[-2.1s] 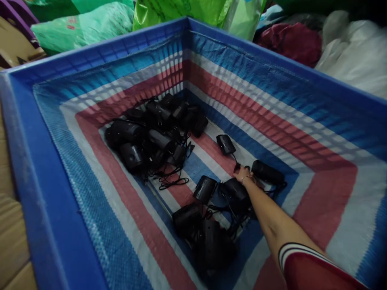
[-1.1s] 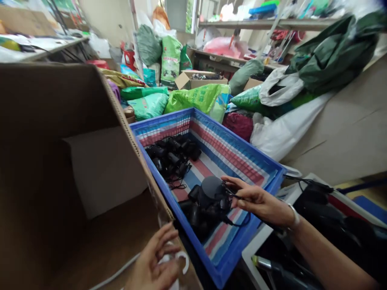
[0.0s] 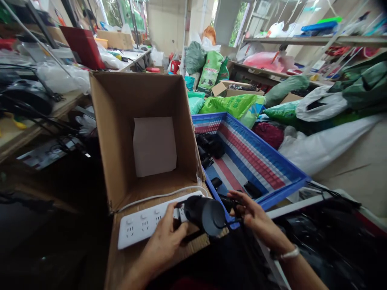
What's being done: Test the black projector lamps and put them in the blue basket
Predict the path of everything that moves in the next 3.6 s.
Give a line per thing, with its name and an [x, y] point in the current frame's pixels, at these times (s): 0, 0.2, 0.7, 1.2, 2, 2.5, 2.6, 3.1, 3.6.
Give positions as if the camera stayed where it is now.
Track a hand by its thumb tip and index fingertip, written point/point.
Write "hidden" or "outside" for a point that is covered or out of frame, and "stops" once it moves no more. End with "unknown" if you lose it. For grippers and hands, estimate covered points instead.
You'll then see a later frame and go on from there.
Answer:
black projector lamp: [204, 214] [189, 200] [194, 191] [172, 174] [170, 181] [165, 182] [166, 183] [167, 184] [176, 185]
left hand: [188, 220]/[184, 206] [180, 212]/[174, 199] [184, 205]/[174, 197] [158, 197]/[150, 188] [149, 190]/[143, 181] [142, 192]/[135, 185] [142, 192]/[136, 185] [145, 194]/[139, 186] [167, 208]/[171, 196]
right hand: [240, 218]/[230, 194] [251, 202]/[241, 196] [209, 238]/[212, 215] [201, 205]/[199, 203] [194, 204]/[190, 203] [193, 205]/[192, 202] [193, 205]/[192, 202] [191, 205]/[192, 203] [203, 201]/[202, 188]

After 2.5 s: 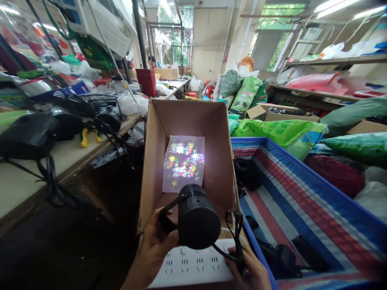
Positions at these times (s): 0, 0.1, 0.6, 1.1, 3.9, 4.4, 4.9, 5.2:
black projector lamp: [198, 217] [198, 218] [201, 220] [212, 227] hidden hidden hidden hidden
black projector lamp: hidden hidden hidden hidden [310, 272] outside outside outside
left hand: [177, 228]/[169, 214] [178, 229]/[171, 215] [181, 233]/[173, 218] [202, 260]/[207, 242] unknown
right hand: [228, 258]/[226, 253] [228, 258]/[226, 253] [226, 258]/[227, 255] [250, 266]/[243, 239] [317, 270]/[287, 244] outside/[309, 262] outside [255, 257]/[253, 247]

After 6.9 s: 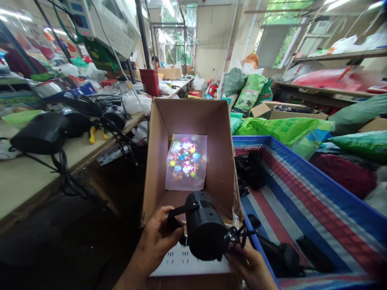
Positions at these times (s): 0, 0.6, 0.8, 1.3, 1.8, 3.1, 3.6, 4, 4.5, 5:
black projector lamp: [205, 226] [207, 225] [211, 229] [214, 233] [252, 254] [258, 161] hidden hidden hidden hidden
black projector lamp: [251, 221] [251, 221] [251, 221] [251, 221] [251, 221] [251, 221] [251, 221] [268, 226] outside outside
left hand: [184, 228]/[177, 214] [185, 230]/[178, 215] [188, 231]/[182, 218] [192, 240]/[189, 225] outside/[248, 267] unknown
right hand: [227, 253]/[223, 253] [226, 250]/[224, 253] [227, 250]/[225, 253] [230, 248]/[226, 243] outside/[258, 254] [251, 183]/[251, 185] [243, 227]/[244, 229] [290, 217]/[295, 227] outside/[359, 266] outside

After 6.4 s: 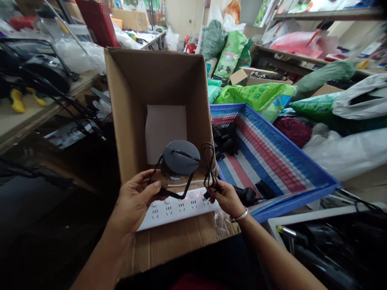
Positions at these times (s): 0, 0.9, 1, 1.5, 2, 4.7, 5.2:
black projector lamp: [180, 160] [195, 178] [197, 181] [200, 184] [196, 178] hidden hidden
left hand: [164, 181]/[156, 172] [174, 184]/[172, 174] [174, 184]/[173, 174] [175, 187]/[175, 178] [176, 189]/[177, 180] unknown
right hand: [206, 189]/[208, 191] [205, 200]/[204, 195] [205, 201]/[204, 194] [208, 201]/[203, 201] [216, 185]/[213, 184] unknown

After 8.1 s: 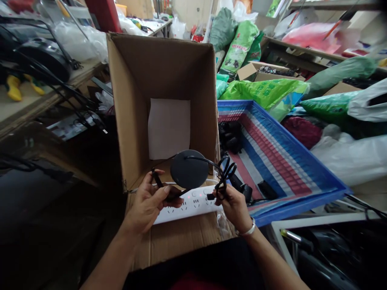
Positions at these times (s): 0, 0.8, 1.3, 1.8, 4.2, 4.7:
black projector lamp: [189, 169] [196, 172] [194, 174] [193, 177] [234, 120] [234, 120]
right hand: [217, 190]/[215, 197] [209, 197]/[206, 197] stops

